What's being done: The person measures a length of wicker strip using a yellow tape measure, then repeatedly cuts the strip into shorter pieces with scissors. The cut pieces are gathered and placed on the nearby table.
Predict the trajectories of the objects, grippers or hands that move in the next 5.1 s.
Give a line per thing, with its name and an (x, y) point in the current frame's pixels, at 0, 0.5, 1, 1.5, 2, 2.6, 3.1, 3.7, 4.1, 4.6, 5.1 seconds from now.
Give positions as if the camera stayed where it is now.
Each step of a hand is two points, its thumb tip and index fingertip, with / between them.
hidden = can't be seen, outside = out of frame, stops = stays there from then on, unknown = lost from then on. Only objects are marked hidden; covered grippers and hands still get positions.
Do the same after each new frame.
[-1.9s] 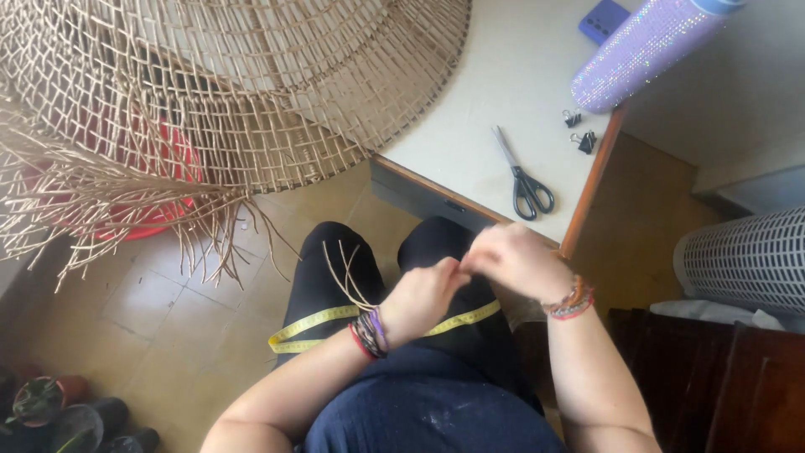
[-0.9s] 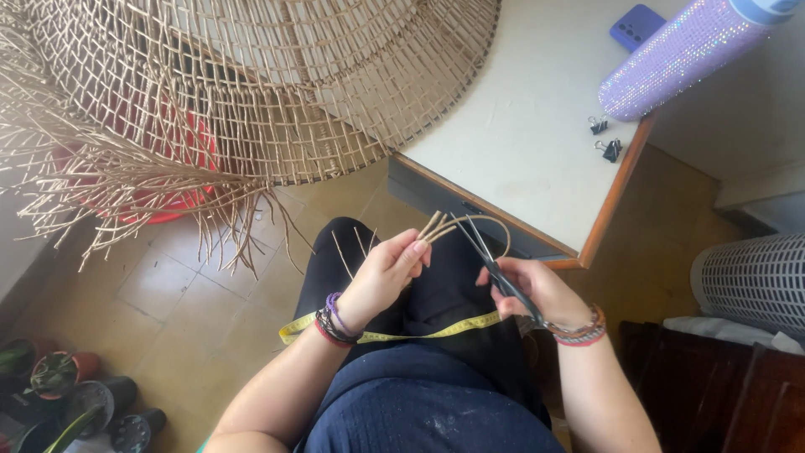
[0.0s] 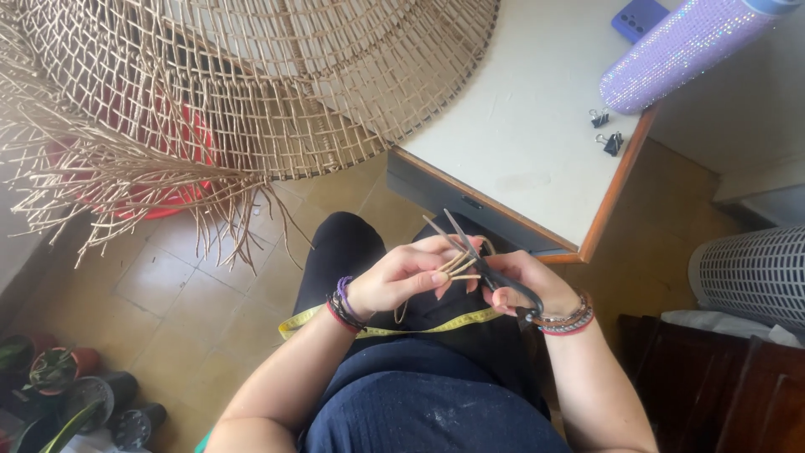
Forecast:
black-handled scissors: (482, 264) (546, 169) (542, 174) (542, 174) (542, 174) (542, 174) (541, 175) (503, 277) (483, 259) (507, 233) (551, 172)
bundle of cut wicker strips: (409, 287) (410, 276) (405, 255) (428, 257) (375, 199) (385, 275) (391, 278) (383, 263) (389, 279) (402, 276) (403, 266)
long wicker strip: (498, 239) (488, 238) (453, 232) (435, 241) (426, 241) (482, 225) (526, 212) (513, 200) (527, 236) (475, 228) (495, 233)
left hand: (446, 276)/(445, 300) (441, 258)/(443, 281) (400, 201)/(416, 219) (421, 215)/(441, 219) (281, 126)/(308, 127) (481, 314)/(476, 232) (447, 244)/(449, 257) (418, 232)/(424, 243) (437, 260)/(440, 267) (441, 264)/(445, 283) (433, 250)/(439, 272)
right hand: (490, 300)/(481, 295) (550, 195)/(563, 176) (461, 248)/(450, 257) (441, 243)/(436, 249) (447, 254)/(442, 273) (470, 297)/(489, 300) (549, 207)/(559, 182) (504, 325)/(498, 290) (473, 295)/(471, 275) (504, 254)/(495, 242) (532, 192)/(526, 189)

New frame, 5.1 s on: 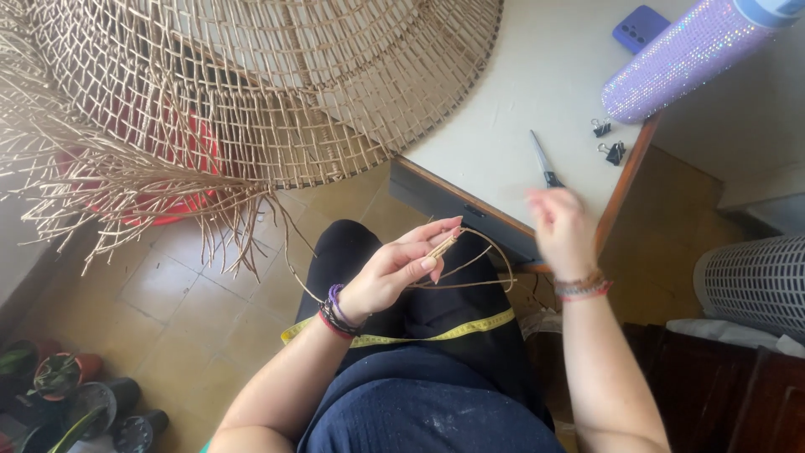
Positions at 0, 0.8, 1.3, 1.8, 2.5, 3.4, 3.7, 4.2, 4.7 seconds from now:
black-handled scissors: (550, 176) (550, 176) (550, 176) (550, 176) (550, 176) (508, 288) (485, 270) (475, 269) (494, 257)
bundle of cut wicker strips: (402, 277) (423, 258) (380, 224) (359, 239) (400, 301) (391, 276) (398, 291) (392, 290) (413, 285)
long wicker strip: (494, 244) (454, 243) (419, 275) (435, 278) hidden (500, 217) (510, 250) (508, 250) hidden
left hand: (432, 260)/(439, 283) (420, 217)/(437, 228) (321, 160)/(344, 163) (247, 180)/(270, 176) (483, 287)/(469, 281) (427, 243)/(431, 256) (441, 266)/(439, 285) (439, 275)/(432, 292) (441, 274)/(441, 294)
right hand: (533, 202)/(527, 198) (425, 259)/(441, 262) (429, 267)/(398, 278) (466, 288)/(467, 313) (479, 264)/(491, 275) (514, 334)/(506, 307) (479, 318)/(473, 284) (468, 307)/(468, 288) (485, 291)/(488, 288)

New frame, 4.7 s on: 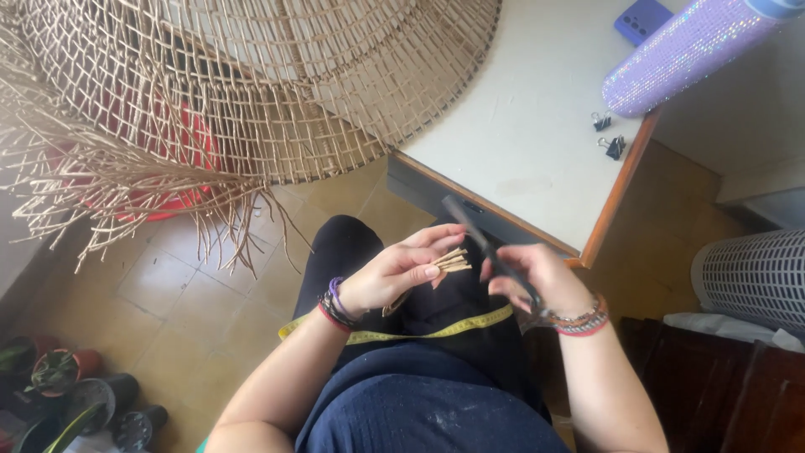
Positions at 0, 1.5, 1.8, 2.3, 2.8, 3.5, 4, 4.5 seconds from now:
black-handled scissors: (491, 253) (550, 167) (550, 167) (550, 167) (550, 167) (555, 164) (499, 261) (481, 260)
bundle of cut wicker strips: (409, 282) (424, 249) (403, 220) (367, 254) (379, 278) (382, 263) (377, 263) (396, 286)
long wicker strip: hidden (434, 245) (422, 247) (440, 293) (457, 293) (521, 222) (490, 205) (513, 240)
left hand: (438, 271)/(437, 290) (419, 218)/(436, 223) (363, 166)/(385, 176) (303, 174)/(230, 147) (461, 264)/(470, 214) (437, 233)/(435, 250) (409, 219)/(411, 243) (442, 257)/(434, 288)
right hand: (482, 287)/(485, 285) (439, 255)/(439, 266) (427, 257)/(419, 277) (469, 302)/(462, 309) (464, 289)/(487, 301) (554, 191)/(572, 176) (495, 303)/(491, 268) (469, 303)/(466, 272)

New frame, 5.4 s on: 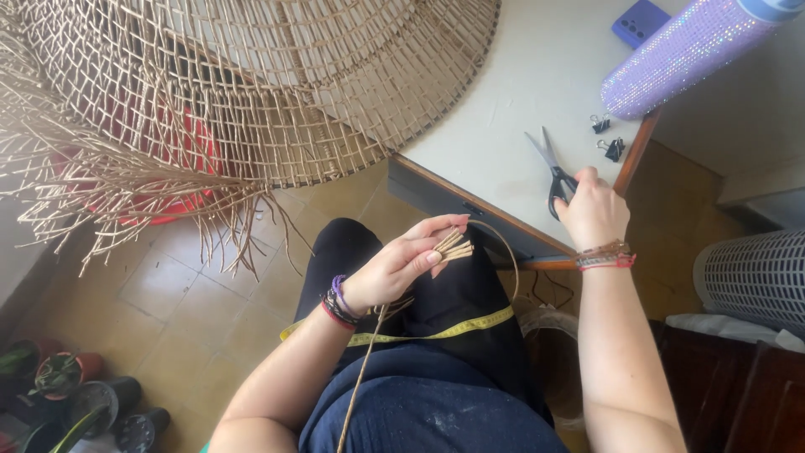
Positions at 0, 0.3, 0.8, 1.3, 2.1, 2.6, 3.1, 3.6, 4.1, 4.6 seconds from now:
black-handled scissors: (558, 175) (553, 177) (553, 177) (553, 177) (553, 177) (553, 177) (553, 177) (558, 176) (511, 270) (486, 264)
bundle of cut wicker strips: (409, 274) (406, 262) (424, 252) (432, 248) (414, 221) (357, 208) (400, 302) (406, 267) (397, 263) (401, 281)
long wicker strip: (506, 243) (499, 236) (437, 238) (440, 241) (421, 239) (438, 254) (481, 235) (522, 217) (502, 214) (514, 240)
left hand: (438, 254)/(439, 279) (430, 237)/(438, 263) (419, 213)/(433, 223) (428, 214)/(448, 221) (404, 183)/(421, 192) (240, 153)/(262, 151) (481, 308)/(486, 267) (444, 242)/(448, 256) (419, 234)/(425, 255) (439, 267)/(428, 291)
right hand: (555, 202)/(579, 181) (519, 216)/(511, 216) (443, 252)/(443, 253) (440, 247)/(440, 249) (400, 249)/(404, 239) (467, 273)/(465, 284) (475, 287)/(474, 293) (564, 203)/(577, 182) (512, 312)/(503, 286) (475, 303)/(469, 273)

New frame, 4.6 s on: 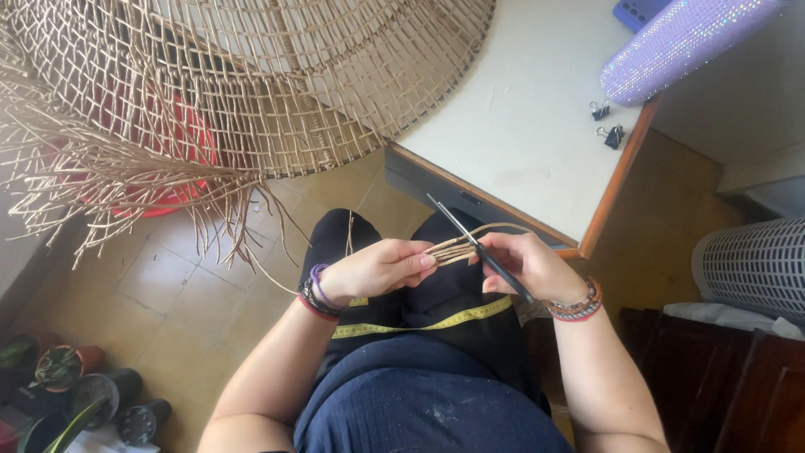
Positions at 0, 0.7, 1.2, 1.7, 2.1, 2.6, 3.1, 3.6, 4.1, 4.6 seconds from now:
black-handled scissors: (482, 252) (553, 175) (563, 162) stops
bundle of cut wicker strips: (396, 269) (422, 258) (432, 240) (450, 227) (460, 111) (507, 71) stops
long wicker strip: (509, 226) (508, 247) (490, 235) (496, 248) (541, 243) (542, 218) (436, 255) (424, 267) (442, 271) (432, 287)
yellow tape measure: (405, 330) (405, 330) (405, 330) (405, 330) (405, 330) (405, 330) (405, 330) (379, 336) (385, 327) (417, 311)
left hand: (434, 254)/(423, 279) (444, 251)/(474, 225) (451, 227)/(450, 255) (471, 236)/(463, 232) (453, 132)/(467, 129) (479, 127)/(476, 98) (344, 323)/(340, 310) (381, 308)/(369, 299) (352, 346)/(345, 326) (397, 329)/(391, 319)
right hand: (471, 290)/(465, 261) (546, 207)/(568, 185) (482, 223)/(492, 185) (539, 178)/(526, 175) (593, 176)/(575, 157) (553, 230)/(529, 212) (446, 269)/(442, 271) (436, 278)/(428, 284) (447, 275)/(429, 273) (430, 288)/(425, 289)

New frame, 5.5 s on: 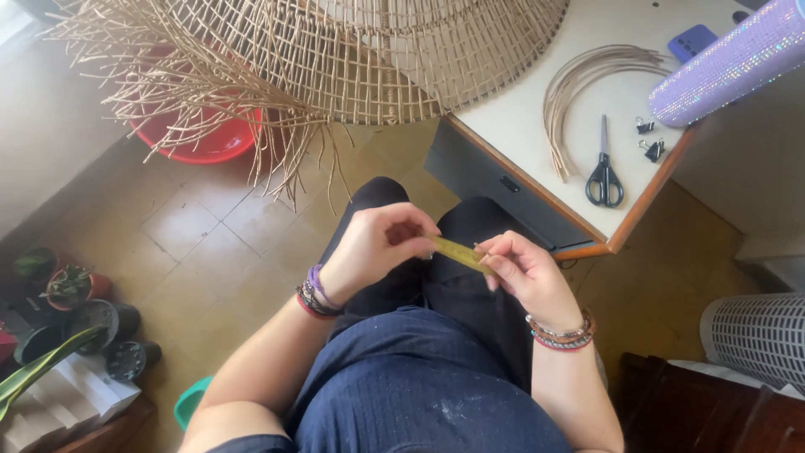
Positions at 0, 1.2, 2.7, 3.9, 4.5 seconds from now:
long wicker strip: (472, 252) (433, 208) (423, 209) (442, 266) (510, 220)
yellow tape measure: (455, 252) (431, 209) (423, 212) (408, 274) (408, 274)
left hand: (440, 249)/(436, 234) (335, 149)/(334, 141) (278, 153)/(277, 150) (365, 258)/(369, 265) (446, 227)/(449, 249)
right hand: (491, 256)/(490, 269) (511, 248)/(498, 240) (579, 265)/(561, 263) (572, 199)/(570, 176) (608, 201)/(623, 209)

